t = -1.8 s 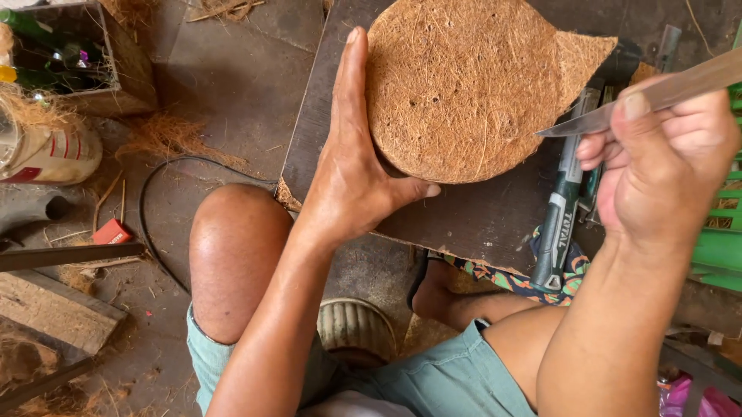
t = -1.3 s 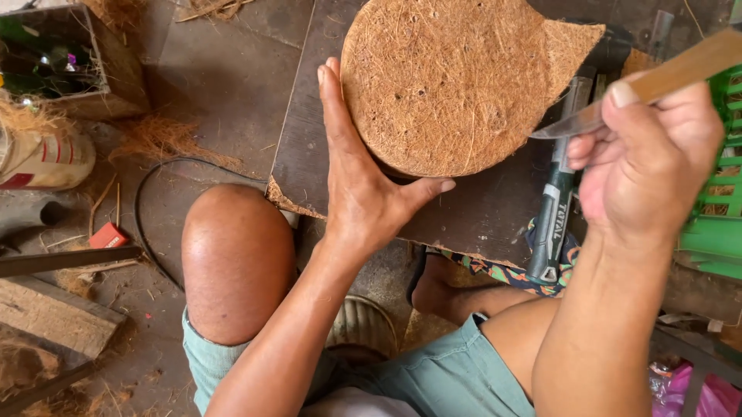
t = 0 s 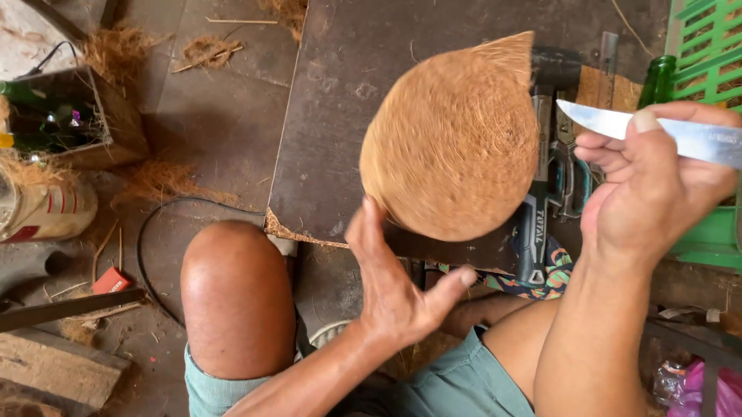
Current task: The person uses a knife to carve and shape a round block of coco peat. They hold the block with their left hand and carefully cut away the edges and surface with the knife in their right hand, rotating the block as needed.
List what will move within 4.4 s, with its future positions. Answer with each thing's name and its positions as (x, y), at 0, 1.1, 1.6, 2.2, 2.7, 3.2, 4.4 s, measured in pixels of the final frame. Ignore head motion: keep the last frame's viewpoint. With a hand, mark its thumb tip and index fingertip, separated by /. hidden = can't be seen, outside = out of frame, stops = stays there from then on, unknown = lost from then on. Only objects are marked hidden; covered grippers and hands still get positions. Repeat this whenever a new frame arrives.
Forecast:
round brown coconut-fibre block: (452, 144) (439, 175) (454, 201) (467, 210) (468, 208) (463, 209) (462, 210)
knife with black handle: (684, 138) (627, 92) (631, 88) (575, 95) (575, 108) (554, 116) (556, 115)
left hand: (469, 276)/(366, 205) (296, 37)/(395, 52) (322, 120)/(407, 123) (342, 133)/(420, 129) (345, 129)/(426, 128) stops
right hand: (644, 122)/(658, 111) (568, 86)/(571, 86) (586, 99)/(578, 80) (522, 115)/(522, 110) (534, 121)/(527, 122) (508, 135)/(508, 126) (481, 148)/(480, 148)

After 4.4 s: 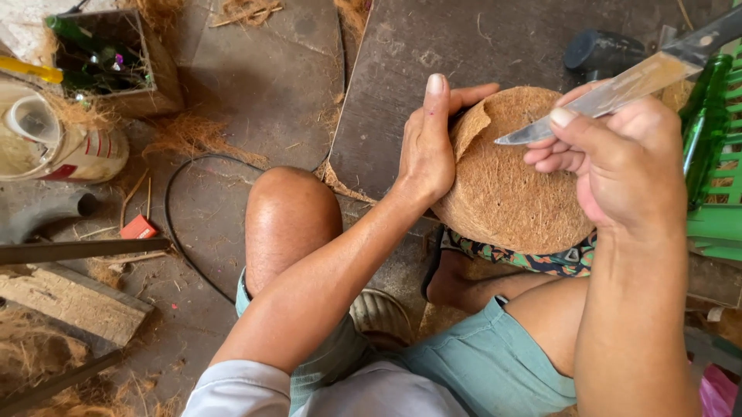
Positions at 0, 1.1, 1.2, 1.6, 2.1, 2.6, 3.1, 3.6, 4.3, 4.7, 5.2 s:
round brown coconut-fibre block: (518, 174) (515, 174) (514, 175) (514, 174) (522, 169) (538, 168) (532, 172) (520, 165) (495, 154) (491, 149) (485, 148)
knife with black handle: (632, 85) (616, 90) (610, 91) (613, 97) (619, 135) (702, 116) (659, 62) (649, 70) (649, 70) (649, 70) (704, 79)
left hand: (433, 80)/(495, 93) (434, 82)/(498, 94) (436, 82)/(497, 93) (433, 83)/(498, 93) (435, 82)/(499, 92) (472, 93)/(503, 84) (505, 165)/(482, 96) (498, 149)/(492, 85) (439, 32)/(462, 38) (414, 13)/(455, 28) (402, 10)/(450, 28)
right hand: (552, 113)/(547, 114) (529, 127)/(528, 124) (524, 126)/(521, 126) (534, 131)/(527, 127) (537, 176)/(536, 165) (660, 152)/(651, 145) (647, 125)/(645, 109) (589, 138)/(597, 103) (642, 121)/(642, 113) (652, 131)/(642, 126) (681, 122)/(699, 104)

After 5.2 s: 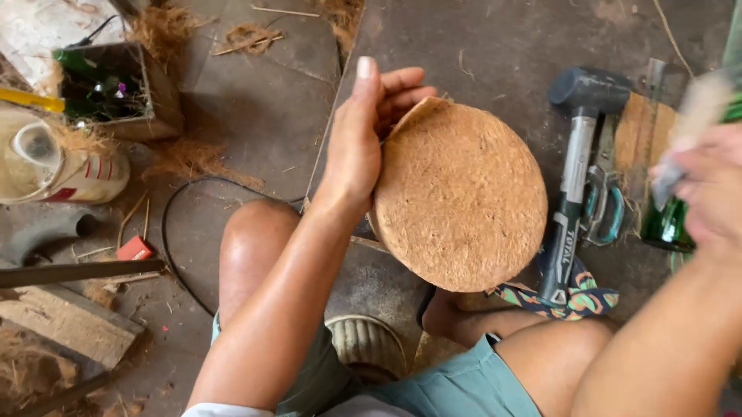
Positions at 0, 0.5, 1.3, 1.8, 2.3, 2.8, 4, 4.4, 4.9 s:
knife with black handle: (696, 122) (604, 43) (571, 49) (580, 43) (576, 49) (642, 56) (609, 129) (563, 133) (536, 129)
left hand: (362, 66)/(423, 76) (381, 68)/(432, 82) (380, 66)/(433, 79) (380, 64)/(432, 79) (385, 69)/(435, 82) (389, 71)/(438, 83) (406, 279)/(395, 214) (417, 248)/(400, 175) (422, 252)/(402, 182)
right hand: (676, 162)/(694, 144) (563, 70)/(597, 53) (541, 89)/(546, 84) (534, 76)/(557, 64) (531, 86)/(540, 77) (622, 78)/(600, 87) (540, 162)/(564, 143) (490, 152)/(494, 157) (487, 157)/(495, 165)

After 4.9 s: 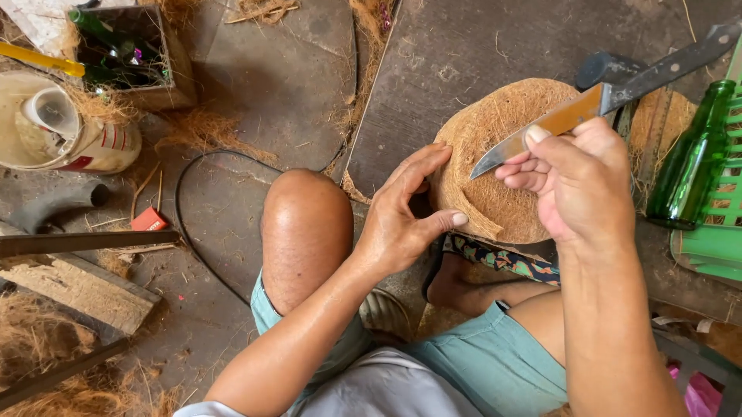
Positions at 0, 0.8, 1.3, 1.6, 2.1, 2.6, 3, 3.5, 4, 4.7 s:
round brown coconut-fibre block: (510, 161) (504, 156) (501, 154) (504, 149) (514, 147) (527, 150) (533, 149) (529, 148) stops
knife with black handle: (591, 105) (596, 96) (605, 84) (597, 85) (639, 64) (665, 89) (663, 111) (645, 135) (641, 132) (602, 115)
left hand: (464, 218)/(448, 153) (467, 218)/(448, 152) (464, 217)/(442, 152) (471, 220)/(444, 155) (479, 190)/(450, 118) (451, 122)/(464, 98) (492, 255)/(446, 122) (497, 240)/(448, 123) stops
right hand: (530, 132)/(535, 140) (532, 114)/(528, 127) (541, 98)/(534, 121) (533, 105)/(529, 118) (571, 77)/(566, 95) (596, 101)/(591, 112) (598, 132)/(589, 142) (571, 159)/(591, 156) (569, 157)/(605, 162) (534, 138)/(570, 150)

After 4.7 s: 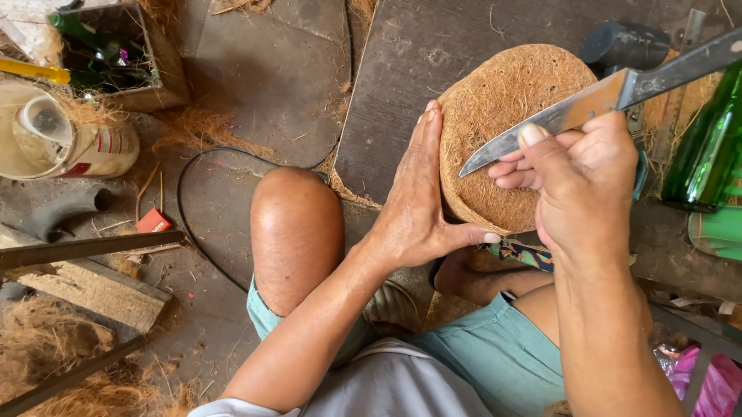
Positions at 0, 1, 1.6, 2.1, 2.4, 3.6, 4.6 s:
knife with black handle: (603, 97) (636, 125) (671, 123) (660, 128) (693, 138) outside (723, 67)
right hand: (528, 126)/(569, 137) (559, 159)/(592, 158) (593, 156)/(635, 160) (583, 168)/(626, 167) (639, 151)/(655, 148) (715, 74)/(731, 81) (659, 73)/(660, 87)

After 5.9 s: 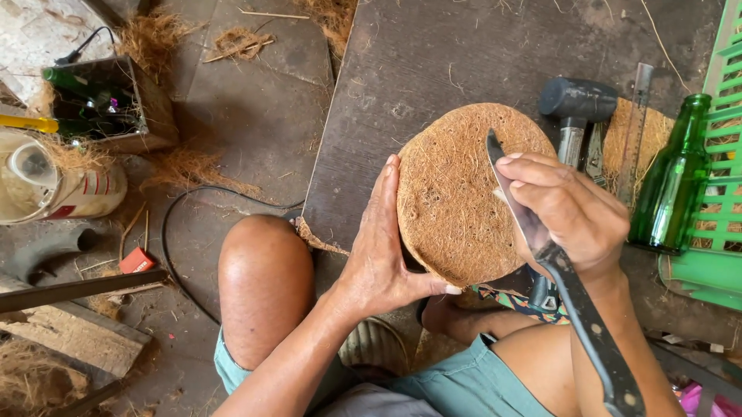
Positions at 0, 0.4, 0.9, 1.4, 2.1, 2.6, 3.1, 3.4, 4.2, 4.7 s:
round brown coconut-fibre block: (475, 192) (477, 190) (477, 189) (483, 187) (465, 154) (450, 132) stops
knife with black handle: (547, 253) (525, 250) (585, 236) (628, 234) (708, 156) (636, 123) (609, 141) (631, 151) (595, 157) (643, 149)
left hand: (459, 292)/(391, 171) (460, 289)/(393, 168) (461, 288)/(392, 167) (462, 285)/(396, 168) (412, 223)/(321, 131) (448, 226)/(349, 122) (445, 225)/(349, 124) (445, 224)/(350, 122) (448, 223)/(349, 125) (454, 226)/(346, 126)
right hand: (507, 184)/(513, 195) (500, 172)/(510, 190) (530, 166)/(553, 180) (579, 152)/(579, 167) (701, 162)/(708, 139) (590, 147)/(583, 141) (554, 163)/(540, 170) (578, 163)/(577, 161) (545, 175)/(534, 175) (590, 160)/(577, 165)

